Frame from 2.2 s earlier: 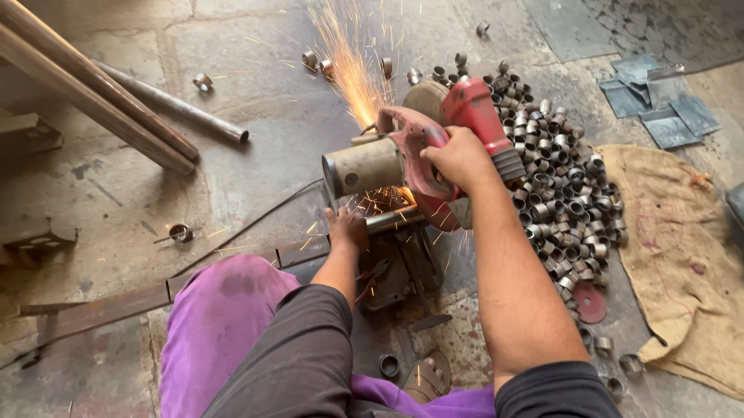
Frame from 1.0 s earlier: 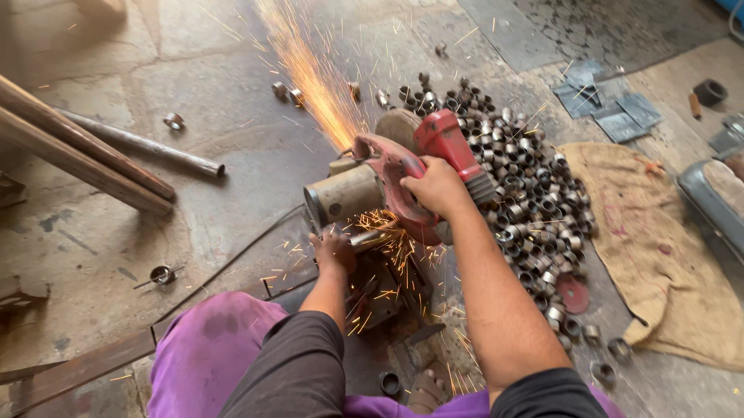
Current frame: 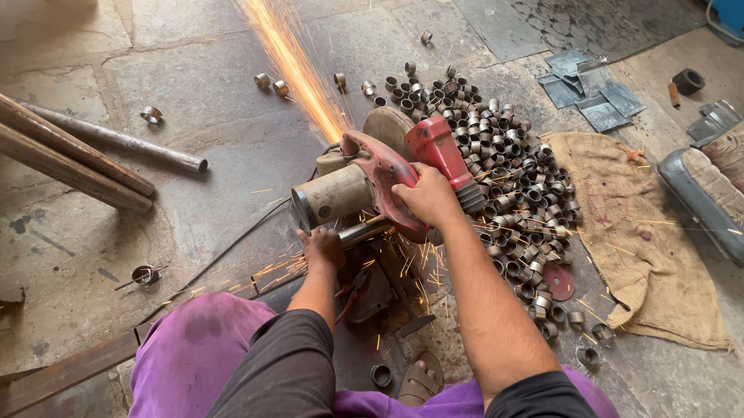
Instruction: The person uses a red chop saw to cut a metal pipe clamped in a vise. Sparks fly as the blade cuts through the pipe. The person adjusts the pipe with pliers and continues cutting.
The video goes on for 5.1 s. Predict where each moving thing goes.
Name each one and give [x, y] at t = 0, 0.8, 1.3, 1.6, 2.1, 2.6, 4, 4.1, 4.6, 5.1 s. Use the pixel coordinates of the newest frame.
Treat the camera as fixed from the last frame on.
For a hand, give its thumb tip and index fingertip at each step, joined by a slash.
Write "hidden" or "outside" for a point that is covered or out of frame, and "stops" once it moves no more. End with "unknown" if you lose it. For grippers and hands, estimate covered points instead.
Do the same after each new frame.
red chop saw: [384, 176] [385, 182] [385, 184] [385, 184] [386, 186] [389, 188] [366, 158] stops
short metal pipe: [362, 230] [361, 231] [361, 231] [360, 230] [361, 231] [362, 231] [357, 241] [356, 240] [346, 246] [346, 246]
left hand: [334, 246]/[330, 238] [334, 246]/[333, 239] [334, 244]/[334, 240] [335, 244]/[335, 242] [337, 246]/[333, 239] [339, 245]/[336, 235] [339, 267]/[334, 240] [338, 268]/[331, 239] [339, 312]/[330, 303] [331, 320]/[335, 306]
right hand: [395, 189]/[402, 173] [398, 198]/[405, 182] [401, 204]/[407, 187] [402, 206]/[410, 189] [402, 207]/[409, 190] [408, 214]/[416, 198] [371, 142]/[378, 137] stops

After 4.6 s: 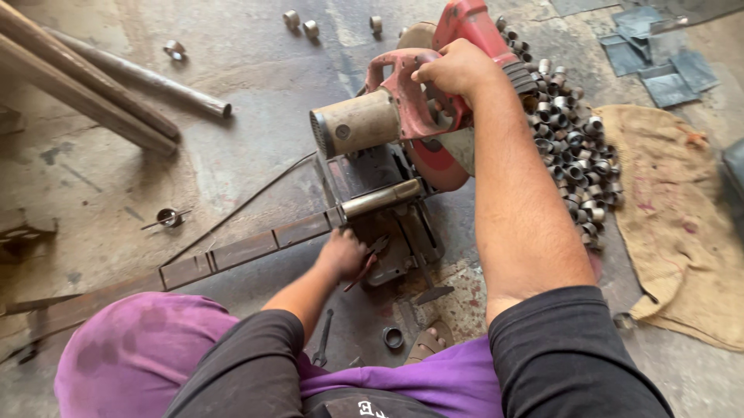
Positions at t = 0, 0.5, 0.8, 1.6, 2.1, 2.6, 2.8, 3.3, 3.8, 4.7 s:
red-handled pliers: [367, 260] [370, 246] [352, 255] [331, 224] [334, 231] [332, 226] stops
left hand: [368, 262]/[360, 253] [359, 269]/[364, 258] [337, 274]/[332, 265] [323, 249]/[316, 241] [326, 243]/[315, 223] [314, 239]/[313, 223] [309, 240]/[312, 221] [307, 245]/[320, 228] [307, 247]/[320, 236] [307, 234]/[312, 216]

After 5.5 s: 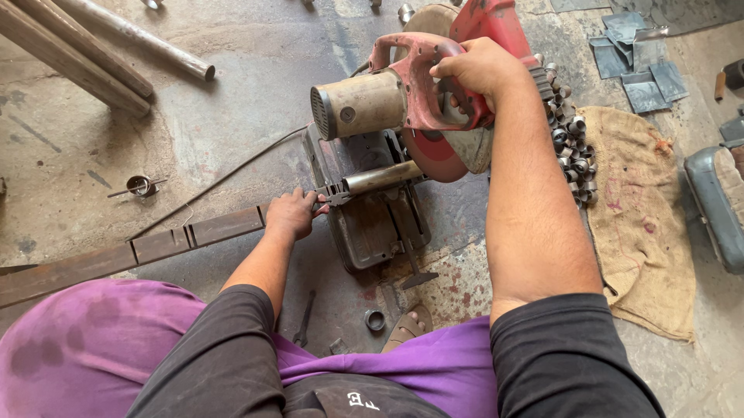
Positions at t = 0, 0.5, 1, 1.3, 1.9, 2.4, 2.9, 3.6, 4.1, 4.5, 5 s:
red chop saw: [420, 88] [421, 95] [423, 103] [424, 103] [422, 103] [421, 104] [421, 105] [420, 107] [422, 113] stops
right hand: [438, 73]/[443, 69] [436, 87]/[442, 89] [438, 99]/[445, 99] [438, 97]/[444, 100] [442, 107]/[452, 58] [438, 107]/[448, 57] [439, 109]/[449, 62] [439, 120]/[448, 60] [445, 127]/[446, 75] [444, 131]/[446, 79] [445, 138]/[451, 90]

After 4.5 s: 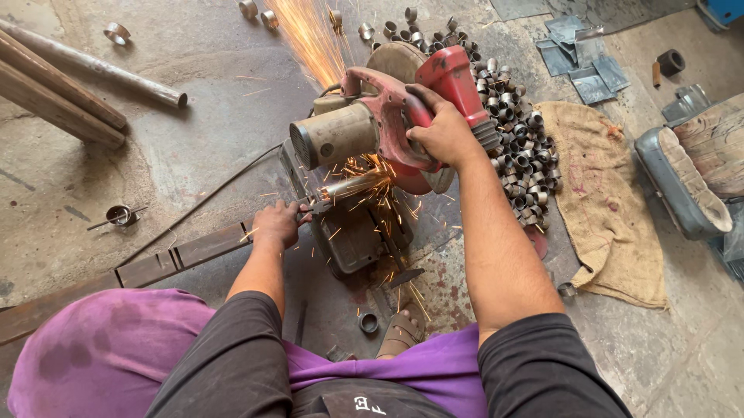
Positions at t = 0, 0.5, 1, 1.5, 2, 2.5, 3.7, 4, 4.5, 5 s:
red chop saw: [391, 123] [392, 125] [393, 129] [394, 132] [395, 134] [395, 137] [394, 139] [394, 140] [395, 138] [386, 87]
right hand: [412, 136]/[408, 87] [414, 142]/[414, 96] [412, 147]/[418, 105] [412, 153]/[418, 115] [408, 159]/[420, 121] [412, 162]/[421, 126] [414, 168]/[421, 131] [414, 168]/[422, 131] [415, 167]/[420, 132] [400, 73]/[398, 56]

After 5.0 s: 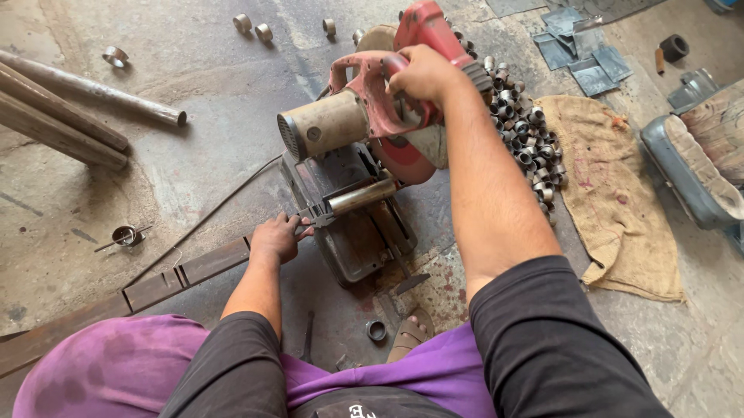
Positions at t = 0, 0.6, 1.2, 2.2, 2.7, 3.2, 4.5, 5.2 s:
red chop saw: [379, 104] [374, 97] [373, 98] [371, 100] [372, 108] [379, 127] [381, 130] [383, 134]
short metal pipe: [362, 196] [370, 203] [371, 208] [363, 192] [364, 194] stops
left hand: [303, 234]/[298, 220] [297, 237]/[302, 222] [300, 238]/[302, 224] [314, 229]/[301, 219] [308, 233]/[303, 220] [319, 232]/[306, 222] stops
right hand: [391, 91]/[390, 74] [389, 80]/[388, 62] [386, 81]/[386, 65] [385, 87]/[384, 71] [390, 99]/[386, 74] [398, 129]/[397, 101] [401, 134]/[398, 107] [402, 137]/[399, 109]

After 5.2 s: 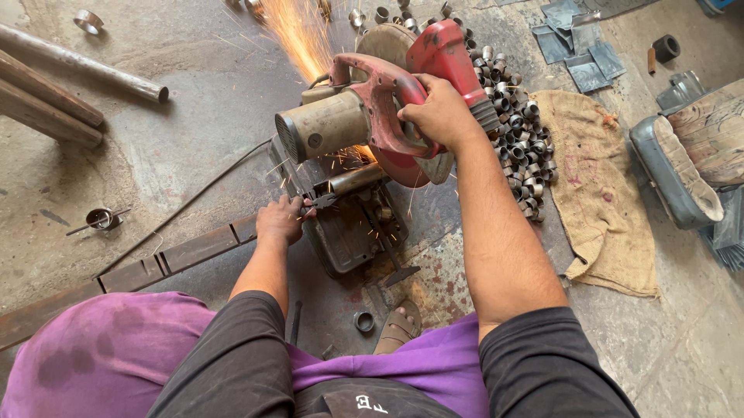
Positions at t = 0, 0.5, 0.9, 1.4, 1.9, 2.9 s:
red chop saw: [381, 110] [382, 112] [383, 114] [383, 119] [383, 123] [385, 130]
right hand: [402, 115]/[399, 84] [403, 118]/[401, 85] [404, 124]/[402, 91] [407, 130]/[407, 96] [405, 138]/[406, 105] [407, 151]/[410, 116]

